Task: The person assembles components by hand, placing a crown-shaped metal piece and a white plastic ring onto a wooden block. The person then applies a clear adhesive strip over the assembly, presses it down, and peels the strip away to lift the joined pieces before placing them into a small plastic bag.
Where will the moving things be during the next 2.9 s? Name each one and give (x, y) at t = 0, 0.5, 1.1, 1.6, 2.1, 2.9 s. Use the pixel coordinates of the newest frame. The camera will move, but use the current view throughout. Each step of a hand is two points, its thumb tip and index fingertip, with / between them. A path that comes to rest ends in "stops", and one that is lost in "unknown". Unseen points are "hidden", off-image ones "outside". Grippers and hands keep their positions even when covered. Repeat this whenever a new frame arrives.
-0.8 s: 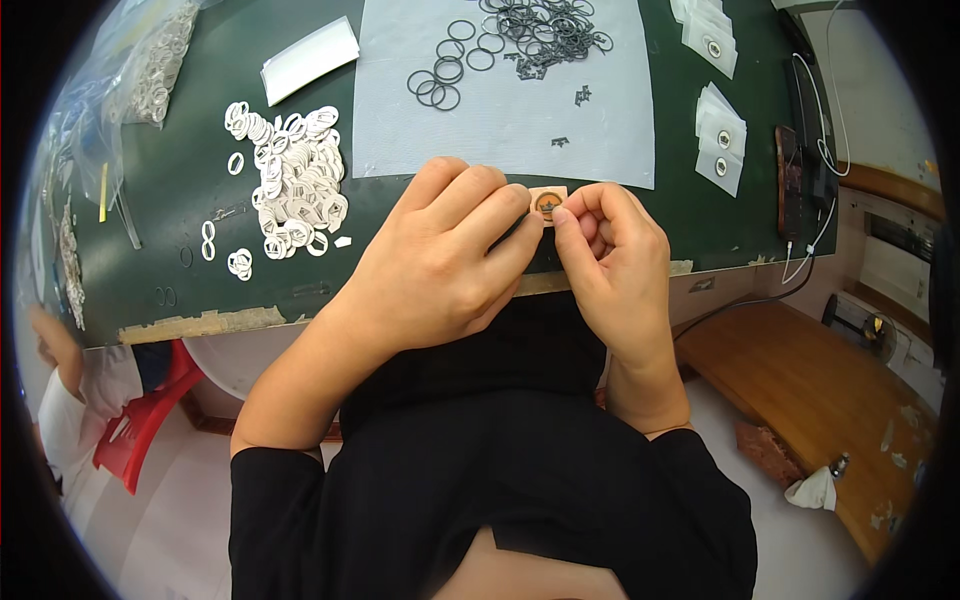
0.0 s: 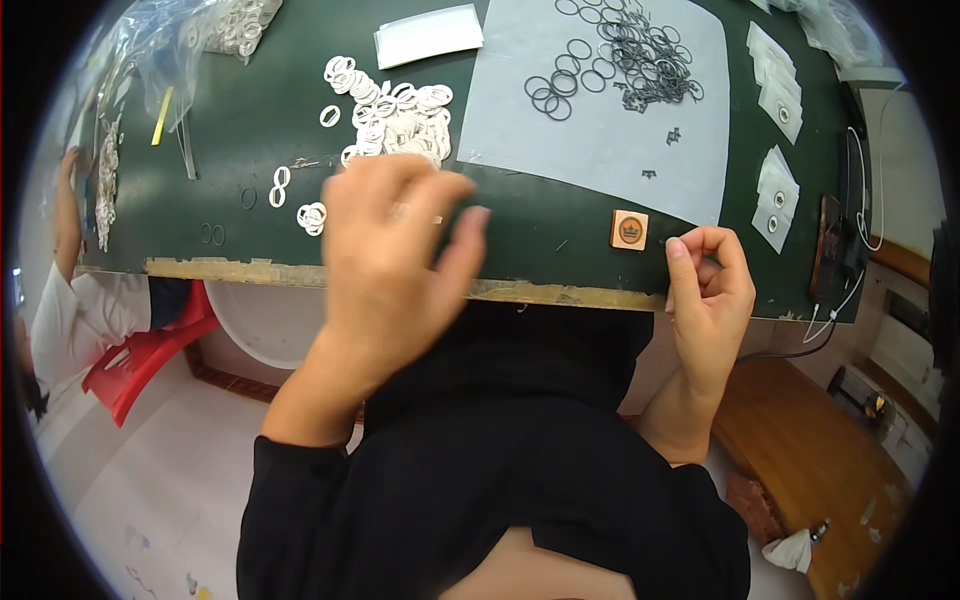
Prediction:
white plastic ring: hidden (454, 196) (567, 220) (610, 231) (623, 228) (622, 228)
left hand: (468, 218)/(477, 188) (439, 202)/(422, 195) (550, 208)/(557, 198) (568, 229)/(582, 210) (579, 254)/(616, 232) (578, 261)/(623, 232)
right hand: (669, 239)/(677, 245) (662, 241)/(672, 250) (599, 246)/(609, 243) (627, 228)/(625, 233) (635, 229)/(636, 239) (637, 227)/(650, 210)

